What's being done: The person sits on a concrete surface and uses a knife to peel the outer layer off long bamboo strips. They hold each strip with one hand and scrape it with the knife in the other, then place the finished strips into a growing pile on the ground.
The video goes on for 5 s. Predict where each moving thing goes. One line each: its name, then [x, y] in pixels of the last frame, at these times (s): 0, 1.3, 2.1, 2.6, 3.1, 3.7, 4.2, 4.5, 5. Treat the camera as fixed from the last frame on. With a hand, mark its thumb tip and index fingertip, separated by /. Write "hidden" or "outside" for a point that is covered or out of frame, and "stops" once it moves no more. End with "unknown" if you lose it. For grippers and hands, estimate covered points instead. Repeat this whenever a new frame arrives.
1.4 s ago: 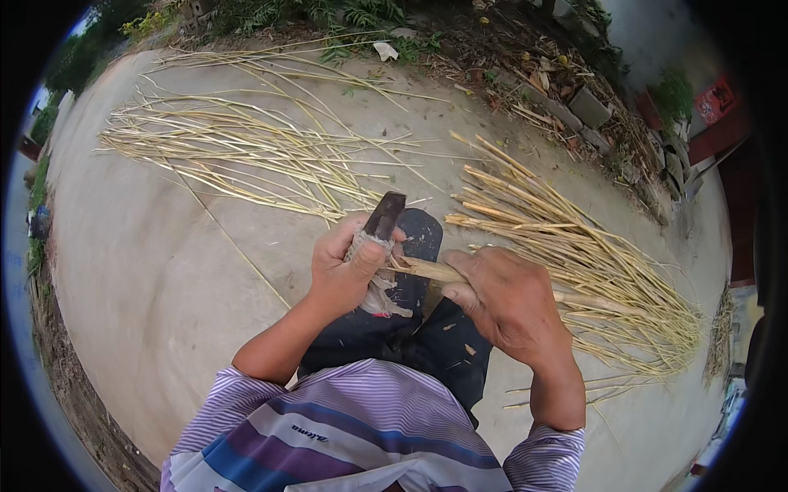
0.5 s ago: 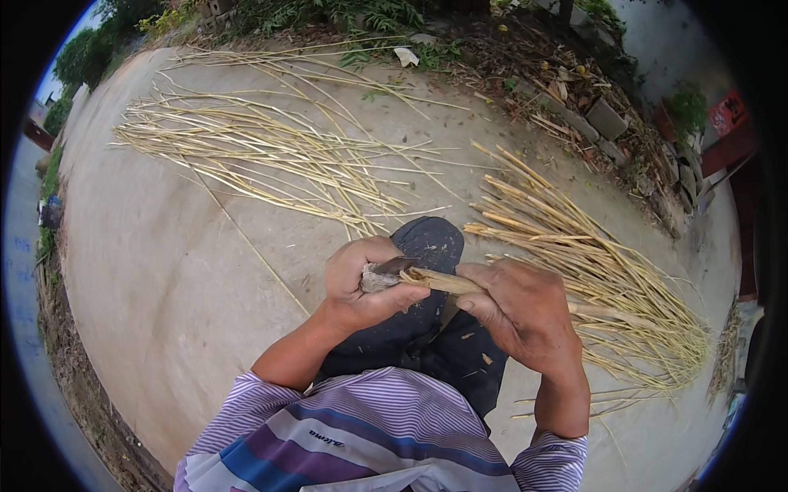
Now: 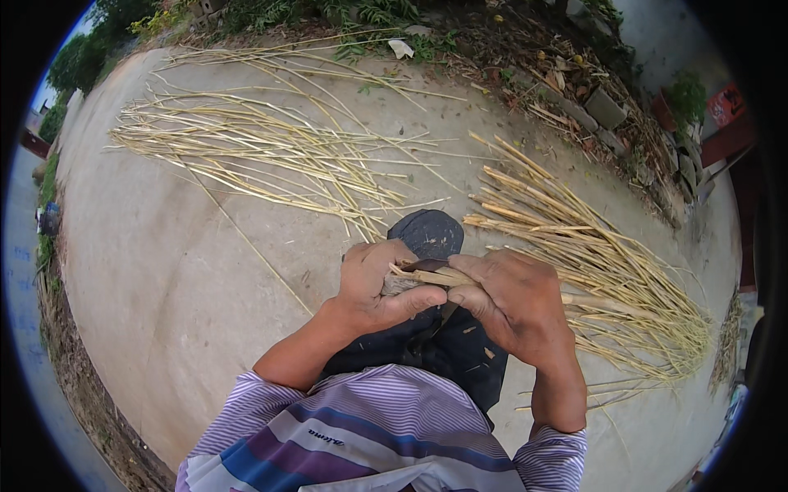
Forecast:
knife with cloth-wrapped handle: [409, 276] [385, 220] [374, 219] [315, 200] [382, 239] [381, 232] [308, 203] [373, 231] [293, 202]
long pale bamboo stalk: [581, 301] [595, 285] [571, 280] [570, 279] [536, 299] [517, 272] [510, 256] [470, 253] [456, 238]
left hand: [438, 300]/[411, 268] [390, 234]/[381, 215] [364, 220]/[362, 207] [335, 213]/[344, 199] [393, 252]/[383, 235] [383, 239]/[374, 222] [335, 216]/[349, 209] [393, 243]/[389, 231] [301, 218]/[332, 206]
right hand: [455, 299]/[464, 261] [443, 249]/[452, 229] [430, 247]/[445, 234] [444, 245]/[449, 230] [409, 265]/[425, 253] [438, 262]/[449, 241] [455, 257]/[468, 245] [445, 263]/[459, 252] [464, 264]/[465, 238]

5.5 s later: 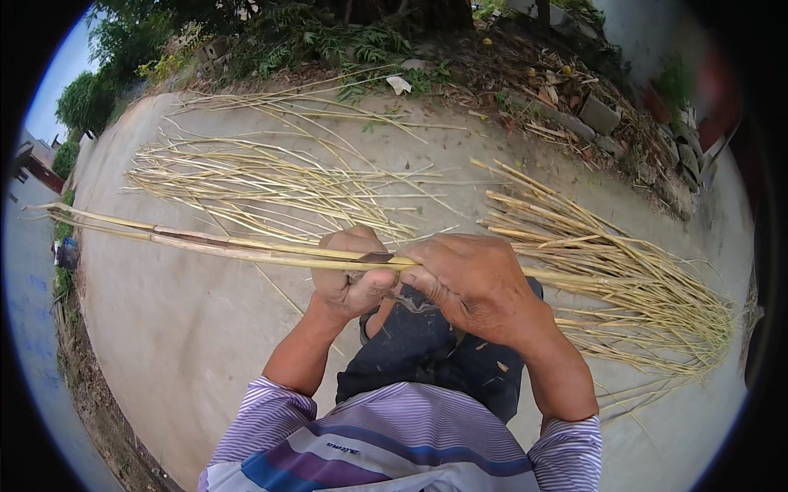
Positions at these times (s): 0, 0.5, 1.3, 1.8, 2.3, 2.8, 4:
knife with cloth-wrapped handle: [373, 268] [338, 261] [304, 254] [357, 270] [334, 258] [361, 263] [372, 258]
long pale bamboo stalk: [394, 262] [391, 261] [361, 255] [343, 269] [340, 253] [334, 261] [344, 251]
left hand: [376, 276]/[364, 252] [378, 289]/[361, 253] [305, 259]/[336, 254] [354, 276]/[368, 268] [316, 251]/[345, 259] [358, 266]/[375, 269] [363, 251]/[377, 264]
right hand: [421, 275]/[422, 259] [427, 283]/[432, 260] [426, 283]/[430, 269] [381, 283]/[385, 275] [392, 268]/[397, 268] [372, 275]/[376, 270] [391, 268]/[396, 266]

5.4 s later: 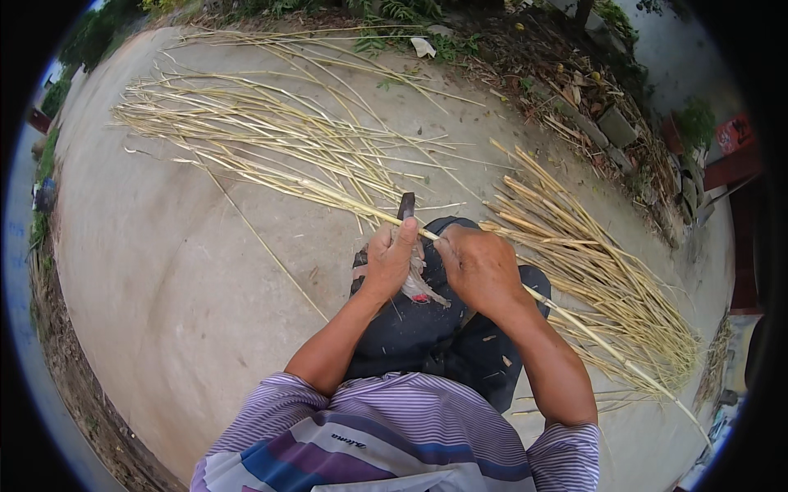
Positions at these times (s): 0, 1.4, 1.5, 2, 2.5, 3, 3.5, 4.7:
knife with cloth-wrapped handle: [408, 236] [412, 239] [409, 237] [374, 212] [405, 232] [408, 246] [411, 241] [423, 250]
long pale bamboo stalk: [376, 214] [376, 212] [377, 211] [359, 190] [360, 197] [357, 202] [354, 194] [350, 195]
left hand: [407, 219]/[411, 238] [411, 224]/[415, 240] [403, 219]/[408, 236] [371, 190]/[379, 211] [403, 212]/[409, 234] [408, 234]/[408, 254] [415, 231]/[413, 246] [426, 236]/[422, 253]
right hand: [441, 245]/[455, 250] [429, 242]/[438, 244] [430, 243]/[440, 246] [440, 241]/[449, 241] [435, 243]/[444, 247] [430, 254]/[438, 259] [434, 252]/[442, 253] [441, 259]/[449, 260]

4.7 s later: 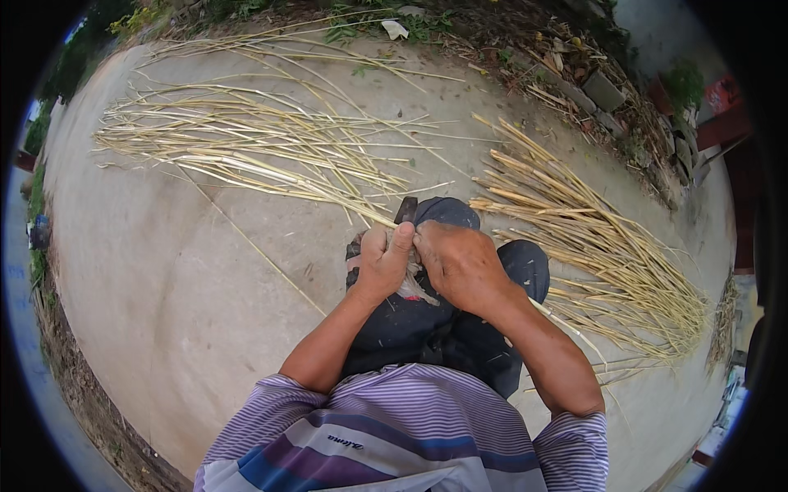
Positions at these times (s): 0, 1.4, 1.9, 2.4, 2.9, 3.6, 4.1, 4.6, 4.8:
knife with cloth-wrapped handle: [406, 237] [430, 232] [451, 236] [436, 231] [479, 270] [391, 273] [298, 185] [349, 169] [314, 238]
long pale bamboo stalk: [323, 189] [342, 171] [356, 165] [367, 172] [341, 176] [265, 190] hidden hidden hidden
left hand: [408, 223]/[406, 240] [439, 218]/[434, 235] [449, 214]/[449, 237] [452, 219]/[446, 240] [492, 251]/[485, 260] [389, 251]/[405, 253] [298, 158]/[312, 172] [362, 161]/[353, 168] [323, 231]/[317, 235]
right hand: [425, 246]/[434, 245] [467, 245]/[473, 246] [491, 252]/[496, 256] [509, 265]/[513, 270] [499, 261]/[501, 269] [433, 293]/[427, 294] [561, 271]/[559, 260] [515, 344]/[516, 344] [514, 326]/[515, 325]

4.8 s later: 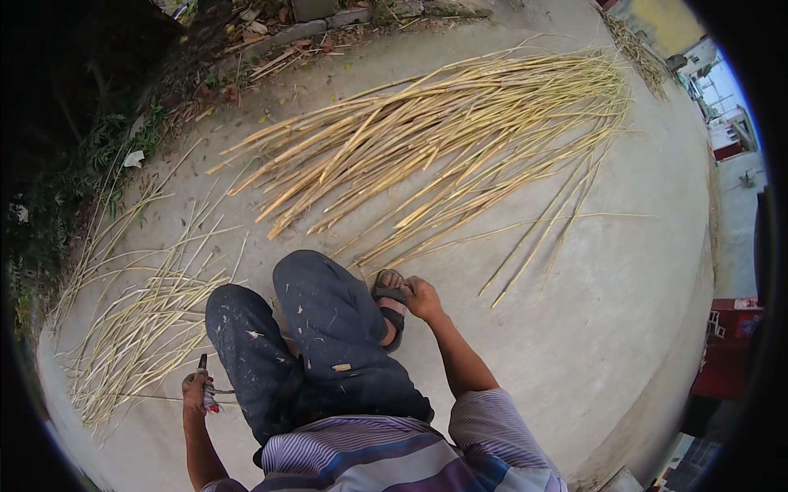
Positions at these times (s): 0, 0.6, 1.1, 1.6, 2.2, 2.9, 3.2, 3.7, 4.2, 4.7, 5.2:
left hand: [204, 373]/[206, 377] [248, 440]/[249, 441] [245, 445]/[241, 442] [250, 446]/[246, 444] [242, 436]/[240, 437] [242, 426]/[241, 428] [242, 425]/[241, 428] [243, 409]/[242, 412] [240, 400]/[239, 405] [240, 413]/[241, 419] [239, 429]/[240, 435]
right hand: [404, 288]/[406, 284] [401, 230]/[400, 218] [401, 230]/[397, 224] [395, 204]/[397, 203] [400, 182]/[400, 180] [413, 168]/[416, 166] [418, 164]/[414, 163] [422, 170]/[425, 174] [427, 188]/[439, 186] [423, 222]/[434, 224] [412, 209]/[417, 221]

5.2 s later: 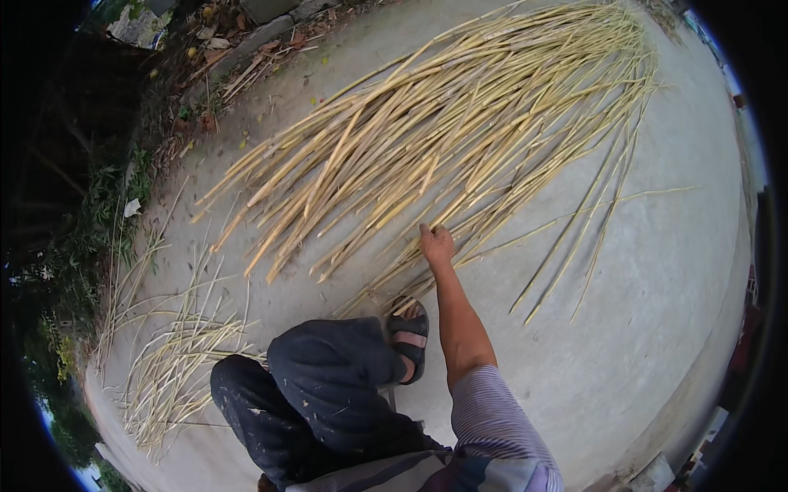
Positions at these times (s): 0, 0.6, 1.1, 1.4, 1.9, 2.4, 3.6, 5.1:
knife with cloth-wrapped handle: hidden hidden hidden [242, 459] [175, 404] [165, 404] [156, 469] outside
thick yellow bamboo stalk: hidden [471, 160] [479, 160] [479, 143] [504, 158] [480, 241] outside outside
left hand: [274, 459]/[276, 464] [271, 463]/[273, 469] [262, 470]/[267, 477] [253, 466]/[250, 455] [171, 401]/[172, 390] [165, 398]/[156, 386] [155, 475]/[156, 457] outside
right hand: [421, 226]/[430, 236] [409, 205]/[406, 200] [399, 203]/[405, 196] [386, 215]/[393, 192] [353, 264]/[348, 236] [259, 364]/[245, 330] [170, 485]/[150, 469] outside

